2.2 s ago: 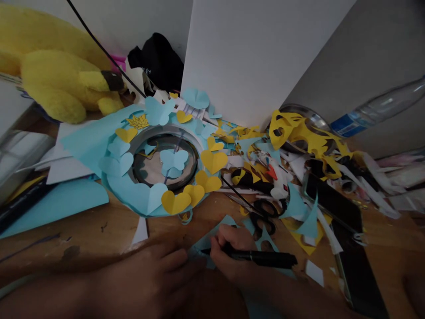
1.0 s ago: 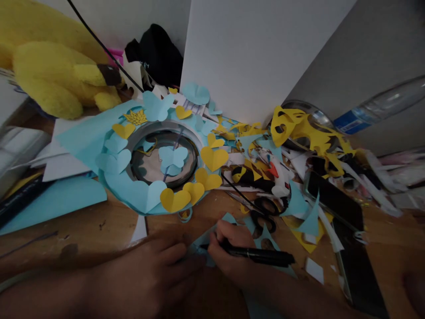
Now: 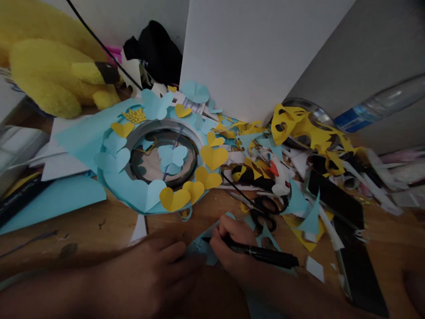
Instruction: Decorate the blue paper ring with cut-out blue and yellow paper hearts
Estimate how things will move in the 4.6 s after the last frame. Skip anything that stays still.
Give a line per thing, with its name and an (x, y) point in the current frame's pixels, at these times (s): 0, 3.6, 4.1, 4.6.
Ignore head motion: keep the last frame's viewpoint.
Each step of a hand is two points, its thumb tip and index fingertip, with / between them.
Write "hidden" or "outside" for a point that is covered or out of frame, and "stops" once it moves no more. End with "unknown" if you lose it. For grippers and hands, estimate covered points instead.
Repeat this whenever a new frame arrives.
black marker pen: (252, 252) hidden (270, 237) (278, 303)
blue paper sheet with heart-shaped holes: (227, 222) hidden (238, 227) (262, 226)

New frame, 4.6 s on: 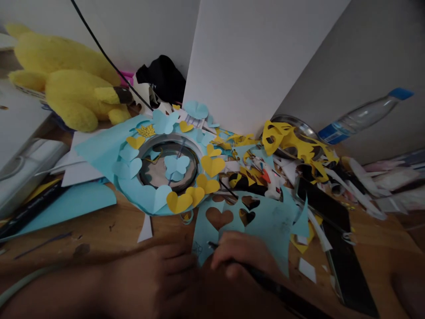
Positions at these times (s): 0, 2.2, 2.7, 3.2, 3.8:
black marker pen: (266, 282) (242, 241) stops
right hand: (228, 264)/(216, 266) (215, 234)/(223, 242) (216, 231)/(223, 239) (217, 234)/(224, 240) (215, 237)/(224, 243)

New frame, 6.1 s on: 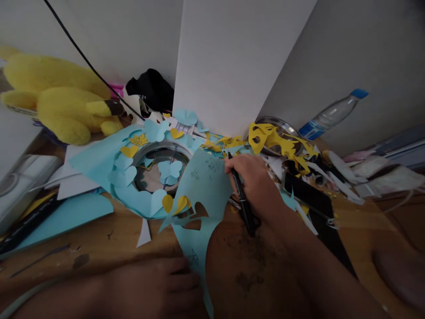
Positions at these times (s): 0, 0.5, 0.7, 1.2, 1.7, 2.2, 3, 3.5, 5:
black marker pen: (242, 197) (241, 274) (243, 270) (240, 261) (242, 254) (250, 245) (242, 244) stops
blue paper sheet with heart-shaped holes: (203, 195) (212, 194) (212, 195) (210, 193) (207, 193) stops
right hand: (233, 170)/(227, 175) (212, 253)/(214, 254) (203, 255)/(207, 252) (204, 251)/(204, 247) (208, 246)/(207, 243) (216, 235)/(221, 234) (213, 236)/(227, 242) (214, 235)/(225, 243) (215, 232)/(228, 240)

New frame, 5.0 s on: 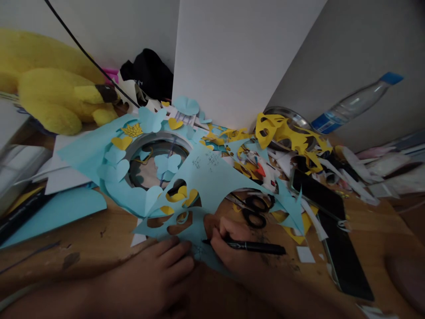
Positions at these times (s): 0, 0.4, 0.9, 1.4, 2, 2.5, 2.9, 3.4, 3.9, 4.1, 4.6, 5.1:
black marker pen: (246, 245) (246, 245) (245, 245) (236, 267) (242, 261) (254, 258) (264, 255) (249, 242) stops
blue paper sheet with heart-shaped holes: (205, 191) (205, 191) (206, 191) (199, 190) (179, 195) (179, 196) (171, 199) stops
left hand: (192, 306)/(188, 285) (192, 308)/(192, 279) (192, 305)/(193, 280) (194, 303)/(185, 286) (197, 306)/(196, 285) (195, 300)/(199, 272) (199, 307)/(200, 269) (199, 304)/(196, 272) (200, 306)/(197, 274) (199, 306)/(199, 275) (198, 306)/(200, 274) (199, 301)/(199, 274)
right hand: (215, 232)/(229, 243) (216, 236)/(230, 245) (217, 240)/(230, 246) (217, 248)/(211, 246) (235, 235)/(223, 243) unknown

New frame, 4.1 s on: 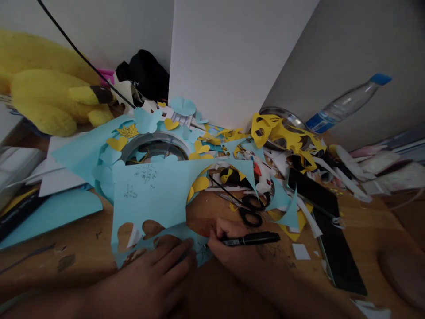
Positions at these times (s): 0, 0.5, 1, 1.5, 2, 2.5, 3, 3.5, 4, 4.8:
black marker pen: (244, 240) (246, 238) (246, 239) (244, 239) (245, 235) (256, 244) (256, 249) (252, 243) (251, 243) (242, 240)
blue paper sheet with heart-shaped holes: (166, 198) (166, 199) (166, 199) (166, 199) (167, 199) (154, 202) (141, 212) (136, 215) (128, 227) (118, 234)
left hand: (196, 306)/(196, 275) (195, 305)/(197, 274) (196, 300)/(196, 274) (194, 302)/(196, 274) (195, 300)/(194, 277) (184, 310)/(190, 278) (172, 312)/(190, 282) outside/(199, 286) (182, 309)/(201, 277) (187, 294)/(208, 279)
right hand: (214, 234)/(225, 244) (215, 231)/(225, 239) (216, 231)/(227, 240) (216, 235)/(226, 242) (217, 235)/(228, 241) (218, 228)/(229, 238) (214, 229)/(221, 234) (213, 228)/(226, 239) (216, 229)/(228, 244) (215, 237)/(222, 245)

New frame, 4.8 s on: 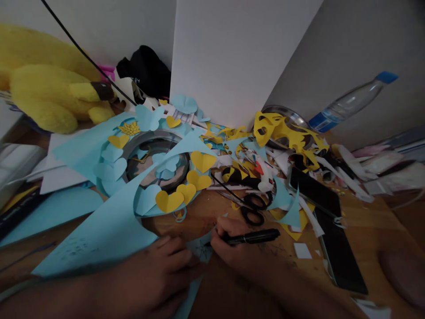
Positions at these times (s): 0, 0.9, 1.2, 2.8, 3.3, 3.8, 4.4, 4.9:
black marker pen: (244, 238) (246, 237) (246, 237) (259, 249) (240, 260) (250, 243) (242, 235) (241, 234)
blue paper sheet with heart-shaped holes: (120, 232) (120, 232) (119, 232) (106, 246) (105, 245) (109, 260) (104, 252) (103, 253)
left hand: (189, 292)/(210, 277) (188, 292)/(211, 276) (189, 288)/(214, 276) outside/(193, 294) unknown
right hand: (217, 236)/(224, 243) (217, 229)/(228, 239) (218, 229)/(227, 238) (218, 225)/(224, 232) (207, 234)/(203, 234) (214, 227)/(211, 225) (214, 228)/(218, 238) (213, 229)/(217, 239)

